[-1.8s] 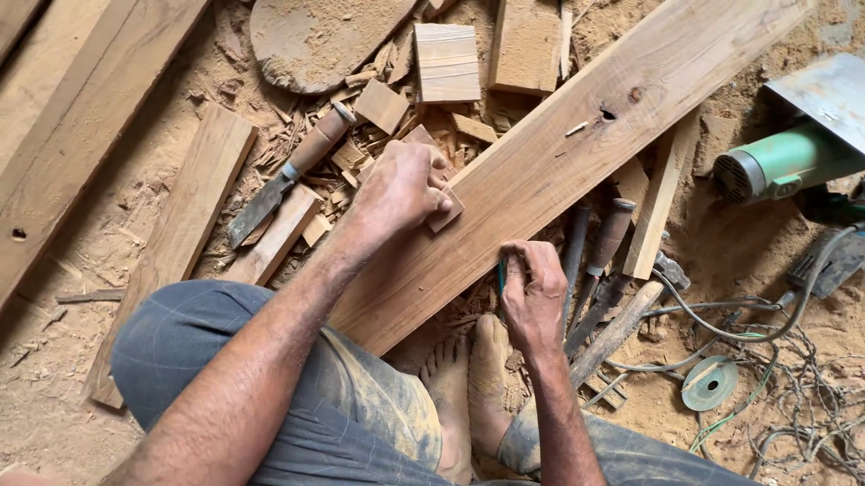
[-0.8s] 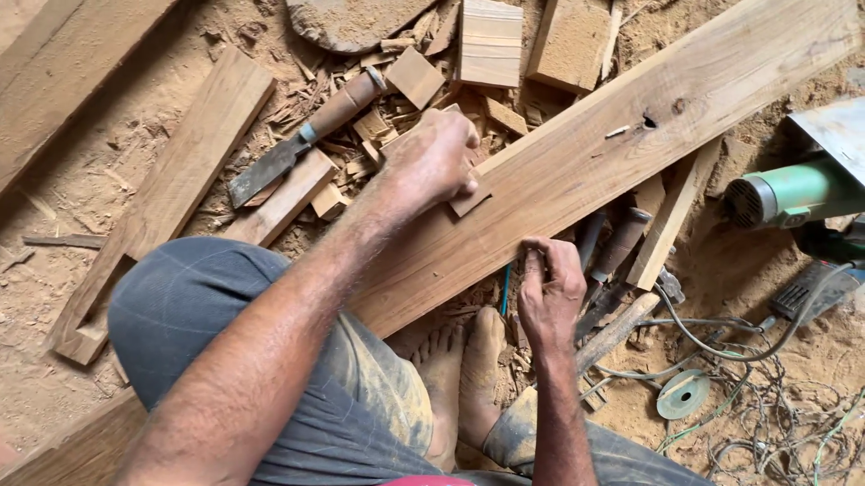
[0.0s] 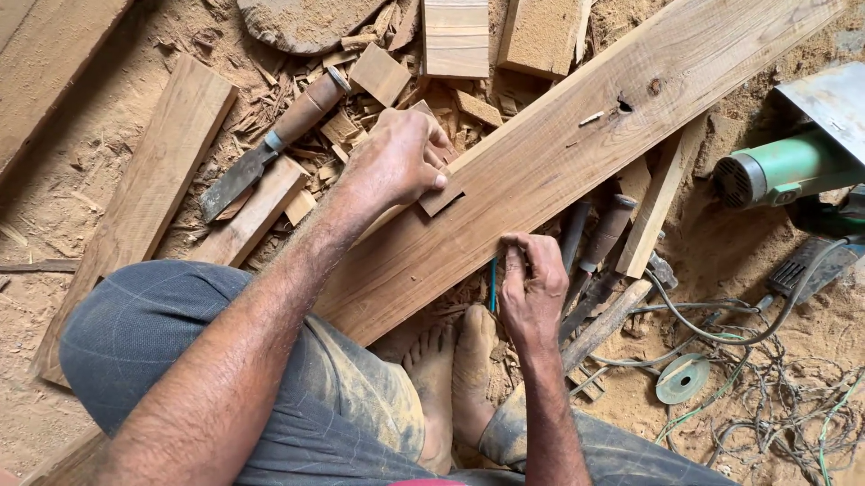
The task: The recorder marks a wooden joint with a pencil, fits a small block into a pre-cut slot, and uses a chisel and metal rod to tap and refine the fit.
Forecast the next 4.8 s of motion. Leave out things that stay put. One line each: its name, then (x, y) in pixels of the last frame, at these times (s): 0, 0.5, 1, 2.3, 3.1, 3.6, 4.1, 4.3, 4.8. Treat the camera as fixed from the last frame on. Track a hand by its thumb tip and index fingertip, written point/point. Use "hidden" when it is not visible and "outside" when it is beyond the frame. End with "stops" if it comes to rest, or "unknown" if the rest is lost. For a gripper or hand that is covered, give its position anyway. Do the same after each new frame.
teal pencil: (493, 285) (493, 285) (493, 285) (495, 270) (476, 268) (445, 280) (456, 277) (475, 264) (481, 278)
wooden block with square tenon: (432, 186) (434, 190) (442, 191) (442, 189) (438, 191) (441, 192) (441, 189) (442, 188) (451, 172)
left hand: (439, 181)/(437, 148) (442, 181)/(438, 151) (446, 173)/(438, 167) (448, 173)/(450, 149) (449, 181)/(448, 150) (448, 175)/(451, 149) (449, 170)/(452, 149) (450, 177)/(455, 148) (457, 192)/(463, 158)
right hand: (513, 245)/(509, 237) (512, 243)/(508, 235) (504, 245)/(509, 234) (512, 284)/(514, 277) (472, 253)/(474, 230) (444, 260)/(446, 237) (454, 259)/(451, 240) (469, 248)/(475, 223) (475, 264)/(488, 240)

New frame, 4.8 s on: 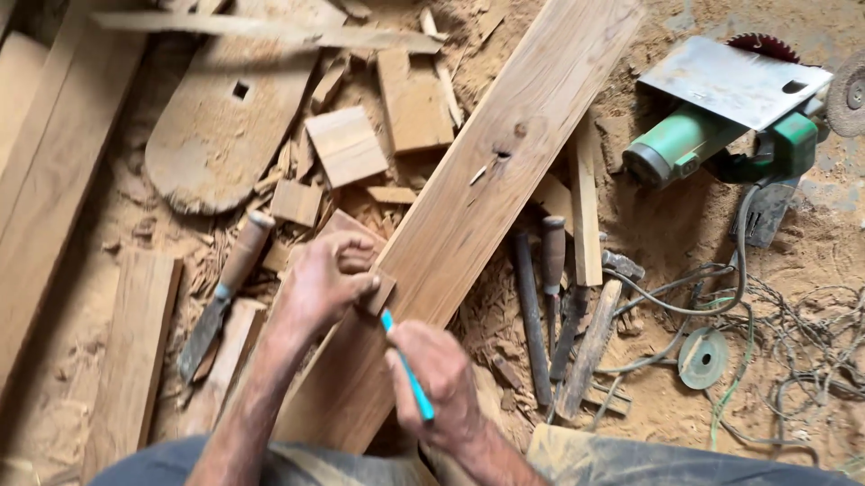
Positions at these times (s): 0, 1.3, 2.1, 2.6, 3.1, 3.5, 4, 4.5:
teal pencil: (407, 364) (408, 356) (396, 366) (481, 345) (444, 332) (469, 361) stops
wooden block with square tenon: (362, 263) (363, 260) (359, 268) (313, 276) (313, 257) (328, 280) (310, 293) (285, 312)
wide chisel with wooden handle: (570, 324) (570, 324) (570, 324) (567, 318) (563, 313) (560, 308) (570, 301) (542, 268)
metal rod: (531, 317) (531, 317) (531, 317) (531, 317) (531, 317) (531, 317) (531, 317) (534, 293)
left hand: (374, 279)/(368, 245) (376, 278)/(372, 246) (376, 276)/(373, 244) (326, 239)/(315, 211) (325, 226)/(327, 218) (344, 197)/(328, 192) (393, 220)/(376, 187) (508, 288)/(477, 208)
right hand: (396, 353)/(398, 326) (398, 345)/(395, 324) (396, 344)/(392, 327) (503, 300)/(503, 296) (485, 312)/(499, 306) (579, 281)/(579, 273) (567, 292)/(573, 293) (535, 310)/(558, 273)

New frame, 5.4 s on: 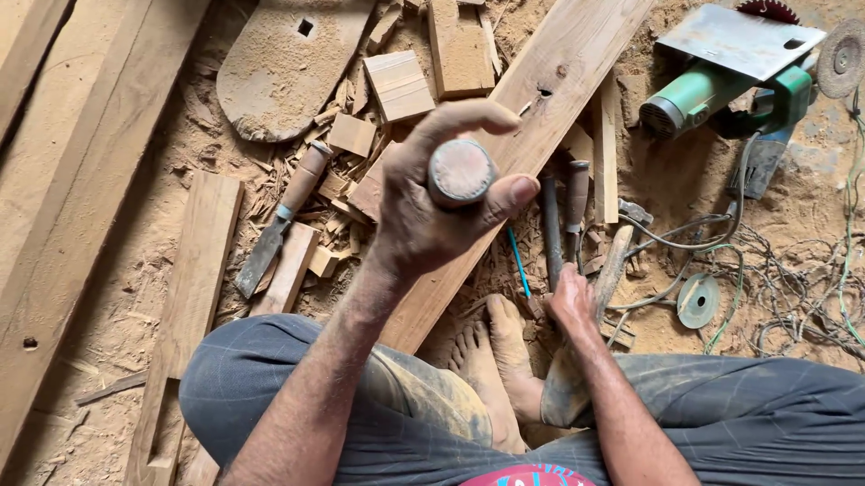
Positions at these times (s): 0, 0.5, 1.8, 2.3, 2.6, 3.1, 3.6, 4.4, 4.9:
wide chisel with wooden handle: (461, 173) (463, 183) (504, 171) (501, 184) (493, 186) (485, 180) (482, 194) stops
metal rod: (551, 232) (555, 251) (556, 253) (558, 248) (574, 239) (709, 158) (467, 151) (459, 136) (445, 135)
left hand: (528, 188)/(503, 125) (531, 188)/(507, 176) (557, 180)/(540, 168) (555, 193)/(538, 173) (545, 193)/(530, 170) (535, 189)/(521, 166) (525, 206)/(522, 178) (530, 197)/(518, 182) (525, 209)/(507, 208)
right hand: (558, 287)/(565, 278) (544, 287)/(552, 276) (542, 266)/(541, 266) (544, 267)/(538, 259) (538, 289)/(550, 260) (630, 307)/(729, 220) (632, 271)/(599, 216) (627, 269)/(585, 212) (582, 276)/(562, 206)

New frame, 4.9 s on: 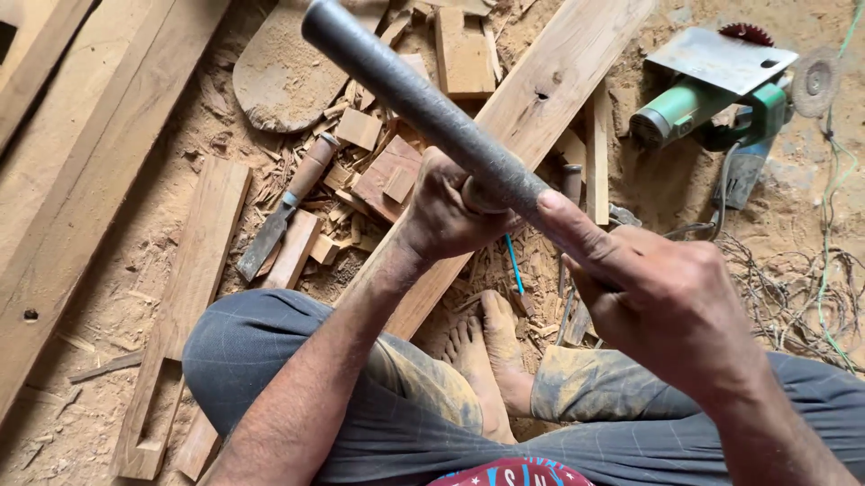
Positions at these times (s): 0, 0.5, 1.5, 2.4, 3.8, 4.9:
wide chisel with wooden handle: (484, 194) (460, 162) (467, 185) (487, 184) (476, 178) (426, 165)
metal rod: (453, 135) (500, 148) (631, 162) (495, 135) (640, 163) (608, 181)
left hand: (528, 208)/(511, 206) (514, 193)/(505, 187) (527, 196)/(503, 189) (528, 206)/(521, 178) (531, 204)/(513, 184) (484, 189)/(478, 163)
right hand: (582, 274)/(565, 205) (574, 288)/(582, 218) (601, 299)/(670, 218) (636, 274)/(611, 219) (629, 314)/(694, 255) (618, 311)/(659, 254)

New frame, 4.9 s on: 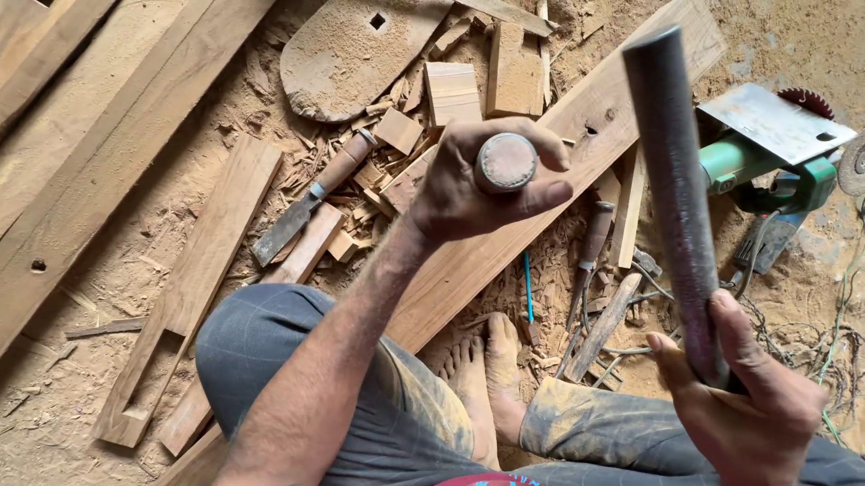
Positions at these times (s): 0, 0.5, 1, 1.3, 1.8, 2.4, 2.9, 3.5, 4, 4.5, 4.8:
wide chisel with wooden handle: (506, 163) (474, 195) (475, 197) (504, 216) (551, 244) (578, 261) (558, 264) (554, 254) (529, 259) (551, 269) (539, 266)
metal rod: (679, 209) (708, 197) (731, 192) (740, 191) (844, 208) (615, 197) (624, 198) (841, 221) (541, 258) (548, 254) (564, 264)
left hand: (565, 198)/(560, 171) (542, 227)/(535, 202) (542, 231)/(536, 206) (565, 242)/(549, 225) (592, 274)/(585, 244) (596, 285)/(607, 263) (589, 297)/(602, 265) (593, 280)/(586, 259) (553, 284)/(576, 253) (591, 293)/(599, 265) (572, 297)/(595, 266)
right hand: (662, 343)/(722, 293) (663, 343)/(736, 288) (666, 343)/(751, 289) (670, 347)/(758, 304) (702, 371)/(787, 336) (683, 340)/(696, 298) (665, 370)/(712, 324) (685, 373)/(750, 369) (658, 372)/(644, 317) (677, 382)/(678, 327) (658, 365)/(670, 317)

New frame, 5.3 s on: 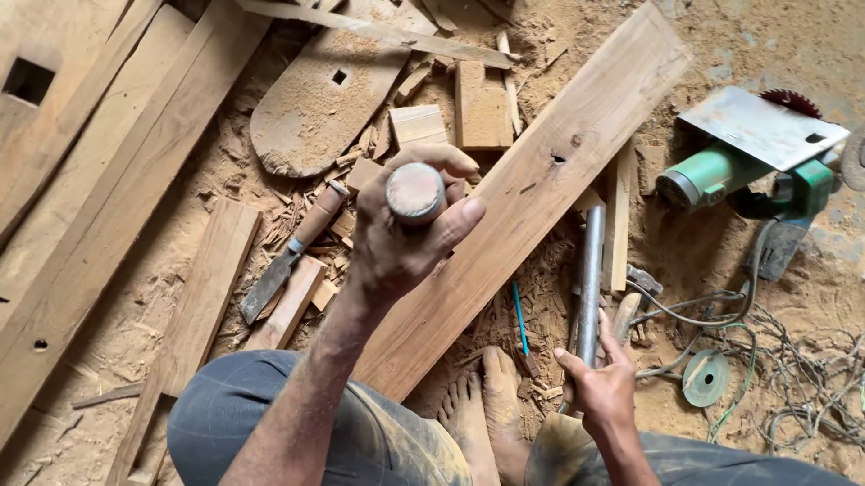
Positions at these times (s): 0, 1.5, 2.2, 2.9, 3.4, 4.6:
wide chisel with wooden handle: (415, 194) (542, 218) (626, 142) (637, 141) (594, 157) (604, 152)
metal rod: (589, 297) (547, 320) stops
left hand: (477, 208)/(468, 166) (581, 225)/(577, 219) (621, 169)/(611, 149) (632, 167)/(616, 142) (614, 175)/(604, 155) (607, 182)/(604, 165)
right hand: (553, 352)/(601, 308) (496, 176)/(491, 154) (539, 90)/(512, 104) (523, 82)/(501, 111) (557, 100)/(532, 125) (509, 94)/(484, 127)

